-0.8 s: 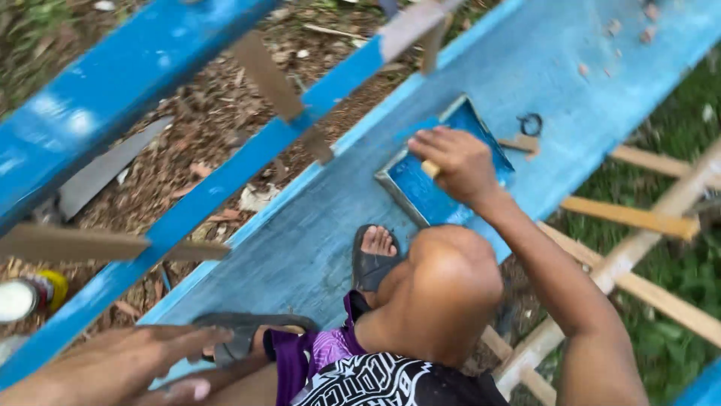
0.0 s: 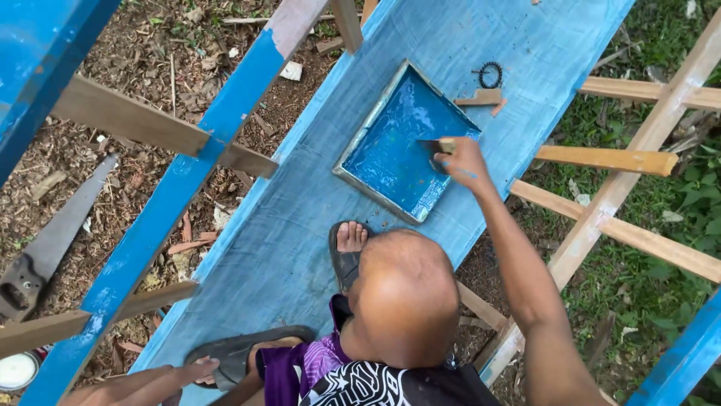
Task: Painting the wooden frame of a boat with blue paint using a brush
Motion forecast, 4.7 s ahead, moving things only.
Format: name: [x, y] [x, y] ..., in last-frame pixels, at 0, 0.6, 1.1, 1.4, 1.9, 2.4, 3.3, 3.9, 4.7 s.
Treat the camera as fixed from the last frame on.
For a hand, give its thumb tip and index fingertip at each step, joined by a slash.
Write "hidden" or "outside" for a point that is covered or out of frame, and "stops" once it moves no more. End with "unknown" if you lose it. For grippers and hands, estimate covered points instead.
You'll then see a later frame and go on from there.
wooden-handled paint scraper: [437, 148] [456, 147] [446, 167] [421, 140] [320, 39] [335, 45] [314, 22] stops
left hand: outside/[215, 360] outside/[209, 345] [176, 382]/[195, 331] [188, 372]/[205, 323] [181, 391]/[198, 334] [181, 397]/[196, 338] [179, 403]/[198, 343] [179, 398]/[195, 337] [175, 396]/[194, 337]
right hand: [438, 157]/[436, 153] [457, 153]/[458, 142] [434, 178]/[434, 162] [414, 155]/[410, 132] [314, 56]/[294, 43] [357, 68]/[312, 59] [328, 45]/[292, 33] [325, 44]/[290, 32] [328, 52]/[295, 35]

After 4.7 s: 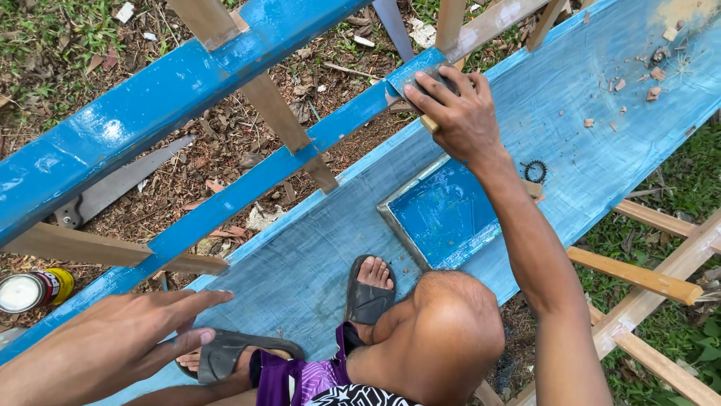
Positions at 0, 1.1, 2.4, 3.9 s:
wooden-handled paint scraper: [426, 86] [426, 87] [413, 84] [402, 87]
left hand: [209, 340]/[236, 297] [220, 337]/[242, 294] [208, 356]/[235, 309] [196, 359]/[222, 308]
right hand: [424, 107]/[408, 87] [421, 104]/[408, 89] [421, 111]/[392, 89] [409, 121]/[379, 97]

